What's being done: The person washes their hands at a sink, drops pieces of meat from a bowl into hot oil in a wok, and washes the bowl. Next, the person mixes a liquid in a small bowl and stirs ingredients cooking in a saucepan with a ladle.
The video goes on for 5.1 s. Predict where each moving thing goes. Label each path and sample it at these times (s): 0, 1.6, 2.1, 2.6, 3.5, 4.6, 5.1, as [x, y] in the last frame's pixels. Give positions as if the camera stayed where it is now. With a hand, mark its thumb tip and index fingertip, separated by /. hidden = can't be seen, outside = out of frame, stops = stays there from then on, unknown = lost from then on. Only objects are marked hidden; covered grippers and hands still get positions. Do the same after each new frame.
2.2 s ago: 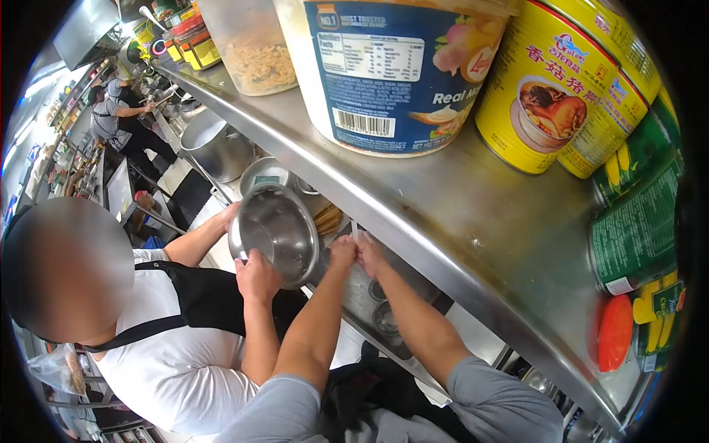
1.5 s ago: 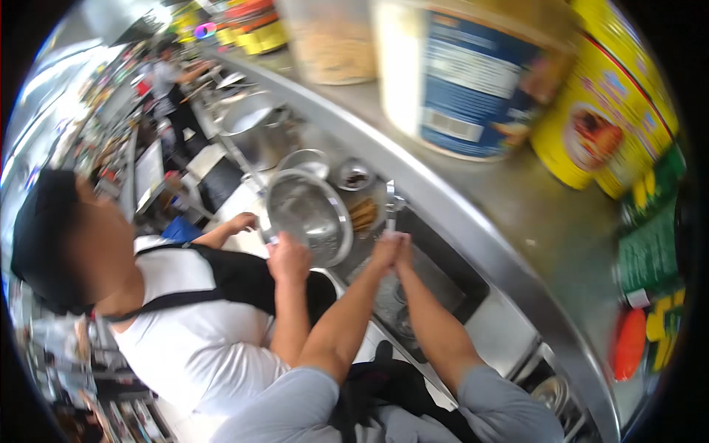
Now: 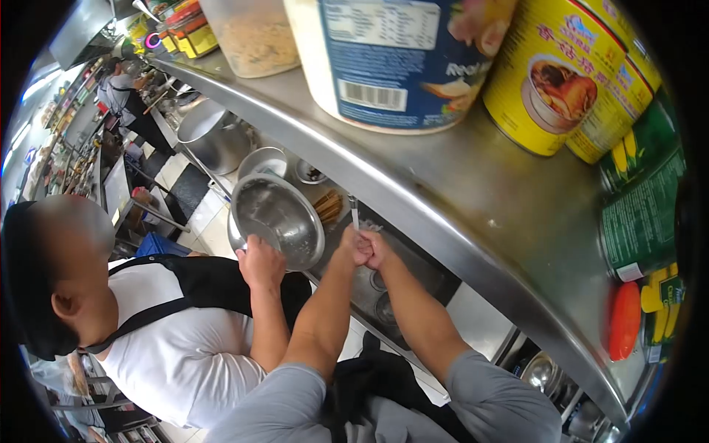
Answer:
left hand: [357, 219]/[370, 224] [356, 223]/[350, 216] [372, 293]/[373, 279] [386, 372]/[383, 363] outside outside outside
right hand: [361, 227]/[357, 230] [355, 222]/[349, 215] [391, 304]/[396, 292] [409, 408]/[411, 403] outside outside outside

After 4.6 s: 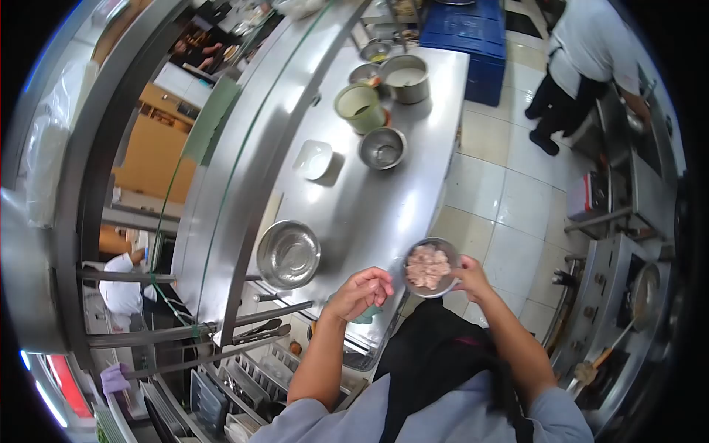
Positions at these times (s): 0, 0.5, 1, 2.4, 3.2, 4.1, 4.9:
small steel bowl: [430, 268] [610, 391] hidden hidden hidden hidden hidden
raw meat pieces: [427, 267] [611, 391] hidden hidden hidden hidden hidden
left hand: [381, 281]/[392, 276] [615, 371]/[621, 371] [617, 417]/[618, 418] unknown
right hand: [451, 270]/[450, 263] [593, 391]/[598, 384] [597, 433]/[596, 434] unknown

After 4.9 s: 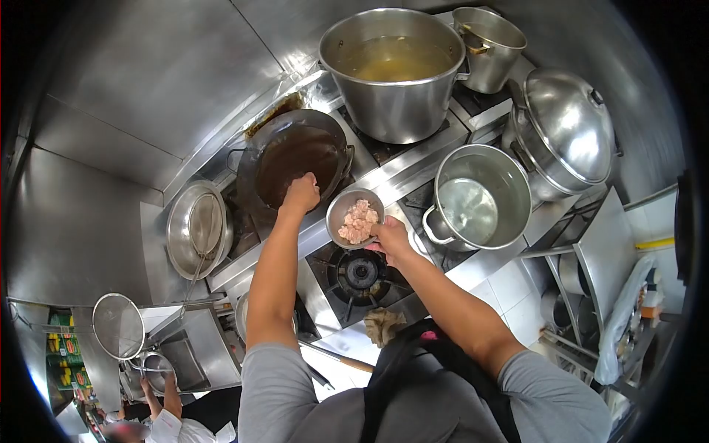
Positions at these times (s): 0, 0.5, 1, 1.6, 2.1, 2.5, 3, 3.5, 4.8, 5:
small steel bowl: [356, 219] [351, 224] [347, 226] [385, 229] [385, 238] [380, 238] [380, 239] [380, 239] [357, 224] [361, 223]
raw meat pieces: [358, 221] [353, 226] [349, 227] [385, 233] [388, 237] [385, 238] [385, 238] [381, 241] [362, 226] [366, 224]
left hand: [314, 183]/[313, 179] [333, 206]/[327, 203] [325, 202]/[322, 199] [312, 168]/[313, 163] [381, 237]/[377, 231] [383, 245]/[375, 237] [383, 247]/[374, 241] [332, 211]/[326, 212] [289, 171]/[286, 172] [295, 167]/[295, 163]
right hand: [370, 226]/[370, 221] [364, 232]/[366, 228] [360, 234]/[362, 230] [392, 237]/[392, 230] [416, 317]/[415, 319] [401, 313]/[400, 311] [416, 332]/[416, 336] [391, 248]/[392, 249] [372, 234]/[380, 238] [376, 234]/[383, 238]

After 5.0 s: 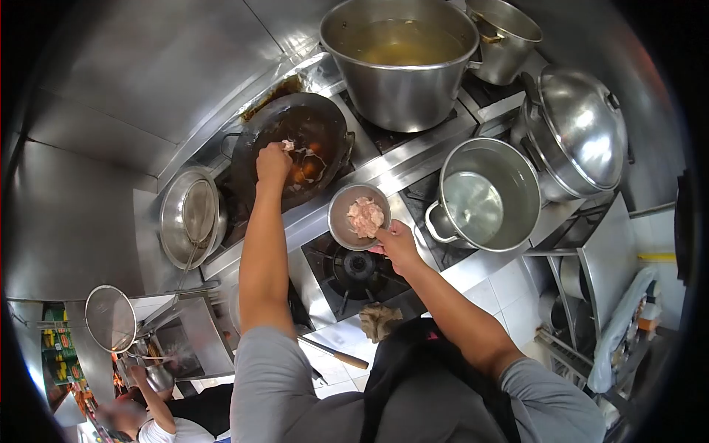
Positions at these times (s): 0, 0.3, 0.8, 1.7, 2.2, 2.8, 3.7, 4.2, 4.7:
raw meat pieces: [364, 217] [361, 224] [362, 228] [363, 225] [368, 226] [375, 224] [370, 230] stops
left hand: [291, 153]/[291, 150] [348, 220]/[347, 213] [294, 199]/[290, 198] [348, 209]/[351, 209] [313, 191]/[311, 174] [355, 179]/[345, 178] [291, 152]/[286, 151] [355, 228]/[356, 216] [289, 188]/[286, 181]

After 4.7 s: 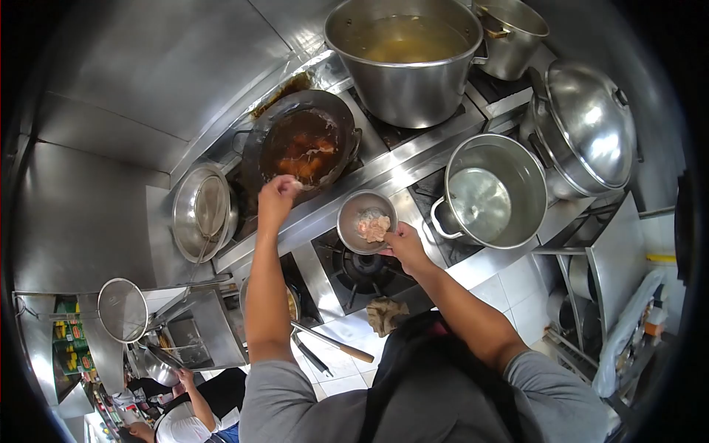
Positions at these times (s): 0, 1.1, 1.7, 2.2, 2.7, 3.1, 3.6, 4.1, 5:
small steel bowl: [367, 221] [366, 221] [366, 219] [370, 219] [366, 213] [372, 209] [378, 208] [369, 214] [376, 227]
raw meat pieces: [373, 227] [375, 226] [375, 222] [380, 226] [376, 214] [376, 213] [383, 213] [382, 219] [328, 159]
left hand: [298, 184]/[294, 177] [318, 179]/[317, 175] [364, 224]/[360, 220] [298, 150]/[295, 151] [370, 218]/[363, 214] [330, 157]/[327, 154] [345, 157]/[349, 150] [296, 157]/[293, 154] [329, 155]/[327, 151]

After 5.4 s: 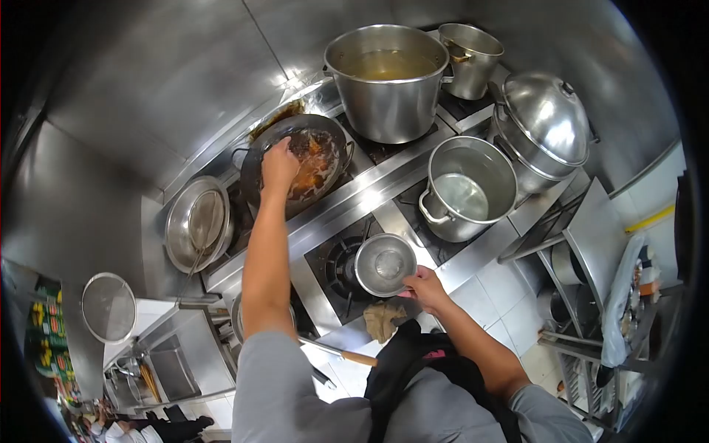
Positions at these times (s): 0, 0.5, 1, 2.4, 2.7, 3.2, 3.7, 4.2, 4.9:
small steel bowl: [385, 265] [406, 348] [268, 424] [160, 370] [158, 370] [158, 372] [174, 379] [160, 389] [157, 379]
small steel bowl: hidden hidden [204, 377] [204, 377] [204, 377] [204, 377] [224, 368] [166, 372] [157, 367]
left hand: [291, 150]/[289, 140] [275, 431]/[275, 431] outside [151, 370]/[152, 368] [165, 380]/[158, 370] [163, 377]/[164, 373] [168, 374]/[172, 374] [159, 391]/[162, 390] [162, 388]/[162, 383]
right hand: [402, 276]/[404, 274] [425, 360]/[420, 349] [281, 429]/[278, 421] [160, 372]/[162, 367] [159, 368]/[159, 364] [157, 371]/[160, 364] [222, 365]/[229, 363] [169, 365]/[168, 362] [163, 368]/[164, 364]

